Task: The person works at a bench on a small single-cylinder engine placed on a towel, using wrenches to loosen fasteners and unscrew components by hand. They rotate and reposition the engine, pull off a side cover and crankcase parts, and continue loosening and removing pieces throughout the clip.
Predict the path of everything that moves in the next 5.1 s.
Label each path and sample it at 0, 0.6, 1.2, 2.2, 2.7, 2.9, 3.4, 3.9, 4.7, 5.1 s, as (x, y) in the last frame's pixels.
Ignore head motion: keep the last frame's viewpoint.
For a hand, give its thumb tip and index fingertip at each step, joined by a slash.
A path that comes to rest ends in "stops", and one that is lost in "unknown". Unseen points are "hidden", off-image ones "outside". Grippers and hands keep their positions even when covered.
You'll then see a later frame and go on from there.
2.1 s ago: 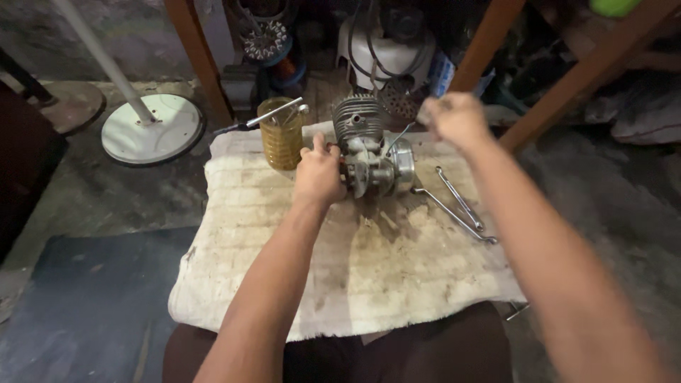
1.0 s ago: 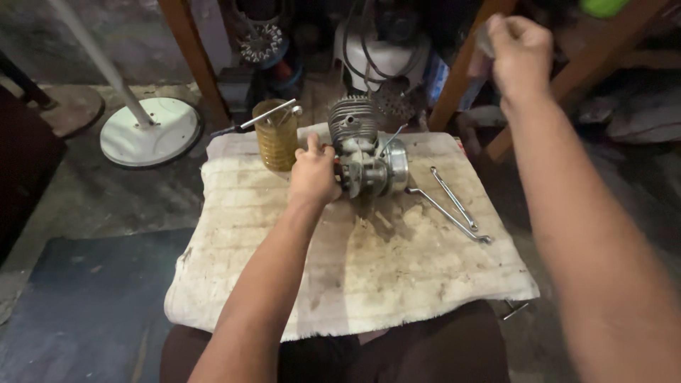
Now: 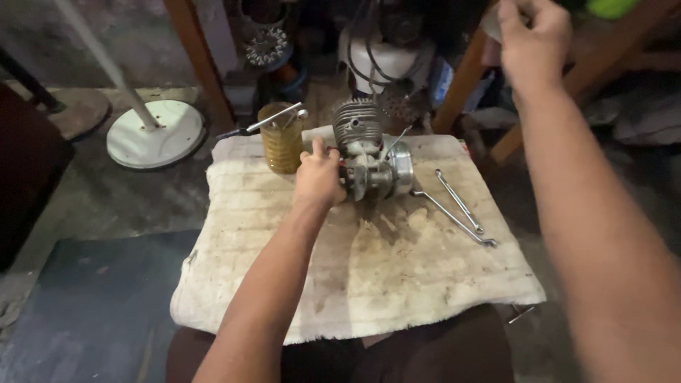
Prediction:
right hand: (500, 7)/(495, 12) (398, 133)/(401, 127) (401, 176)/(389, 138) (387, 140)/(394, 140) (375, 139)/(381, 138) (387, 147)/(389, 141) (392, 151)/(388, 140) (402, 151)/(408, 141) (387, 136)/(392, 133) (391, 147)/(396, 144)

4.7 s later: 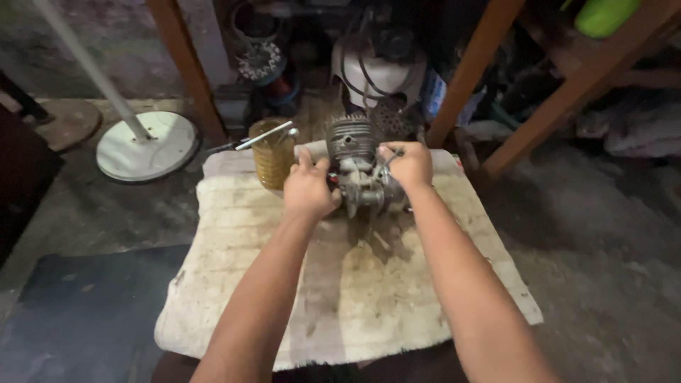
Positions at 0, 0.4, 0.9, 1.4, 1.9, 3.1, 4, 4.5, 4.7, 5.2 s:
left hand: (337, 193)/(326, 170) (334, 192)/(325, 174) (336, 194)/(325, 173) (336, 191)/(324, 172) (337, 192)/(325, 171) (378, 174)/(376, 156) (363, 157)/(352, 146) (359, 169)/(350, 170) (360, 169)/(352, 171) (357, 167)/(345, 176)
right hand: (381, 149)/(386, 145) (384, 161)/(389, 157) (376, 157)/(383, 153) (377, 157)/(384, 153) (387, 153)/(392, 153) (387, 156)/(390, 154) (379, 165)/(385, 157) (384, 169)/(387, 160) (381, 154)/(386, 153) (380, 164)/(384, 160)

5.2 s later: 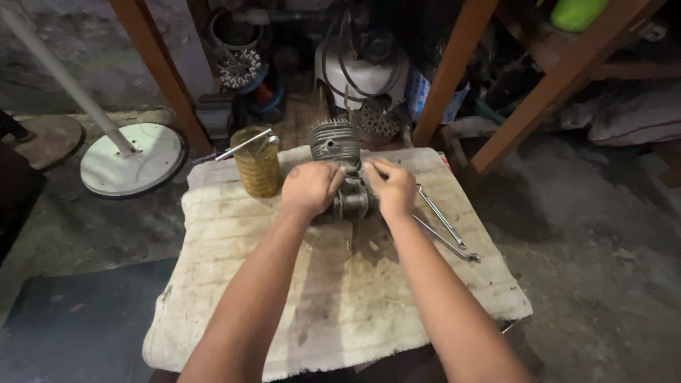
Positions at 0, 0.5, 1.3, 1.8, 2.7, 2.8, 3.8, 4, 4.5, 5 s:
right hand: (368, 166)/(372, 162) (372, 172)/(373, 161) (388, 166)/(390, 159) (369, 178)/(374, 167) (368, 180)/(370, 173) (369, 179)/(374, 172) (365, 155)/(367, 147) (368, 174)/(375, 158) (368, 160)/(370, 153) (370, 172)/(373, 160)

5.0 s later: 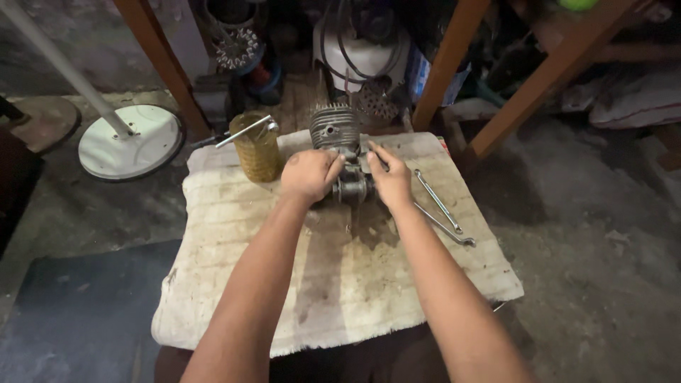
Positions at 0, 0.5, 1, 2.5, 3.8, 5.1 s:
right hand: (370, 155)/(372, 143) (368, 154)/(371, 144) (364, 144)/(367, 140) (365, 161)/(372, 146) (365, 141)/(370, 134) (362, 151)/(372, 141)

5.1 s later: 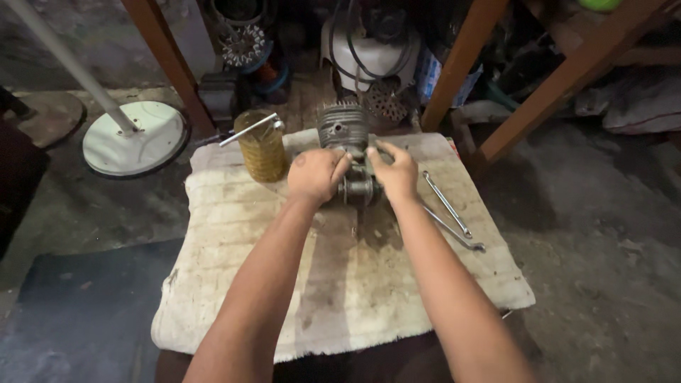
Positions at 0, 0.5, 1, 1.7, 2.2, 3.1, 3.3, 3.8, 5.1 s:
left hand: (351, 157)/(339, 167) (352, 157)/(340, 167) (352, 159)/(342, 167) (353, 158)/(342, 169) (352, 154)/(342, 150) (318, 205)/(285, 155) (319, 207)/(285, 155) (322, 196)/(286, 149) (304, 184)/(305, 145)
right hand: (368, 153)/(379, 143) (374, 167)/(381, 152) (378, 159)/(385, 148) (376, 145)/(386, 142) (390, 150)/(395, 144) (383, 162)/(398, 149) (369, 136)/(375, 133) (370, 169)/(390, 142) (371, 150)/(392, 137)

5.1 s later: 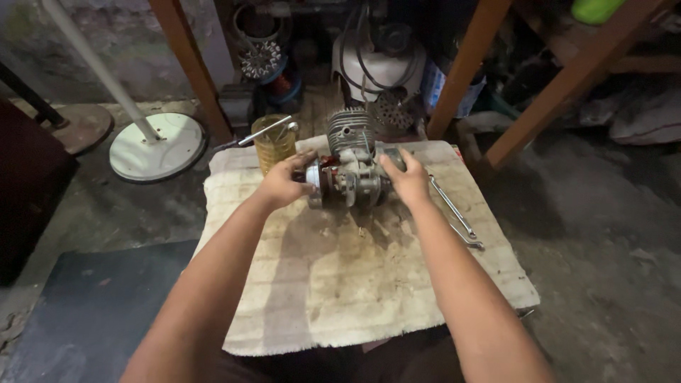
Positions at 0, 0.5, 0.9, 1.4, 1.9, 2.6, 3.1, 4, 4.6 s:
small single-cylinder engine: (353, 165) (356, 164) (357, 164) (355, 164) (353, 163) (355, 164) (352, 168) (359, 179) (361, 189)
left hand: (314, 188)/(315, 151) (329, 183)/(344, 139) (349, 214)/(366, 156) (354, 212)/(354, 165) (355, 211)/(355, 168) (354, 212)/(355, 167) (361, 218)/(362, 179) (353, 226)/(370, 213) (331, 195)/(336, 172)
right hand: (379, 156)/(399, 144) (379, 179)/(398, 151) (380, 175)/(392, 161) (378, 148)/(397, 150) (381, 156)/(388, 149) (381, 154)/(385, 150) (380, 175)/(386, 154) (387, 179)/(396, 164) (390, 182)/(397, 175)

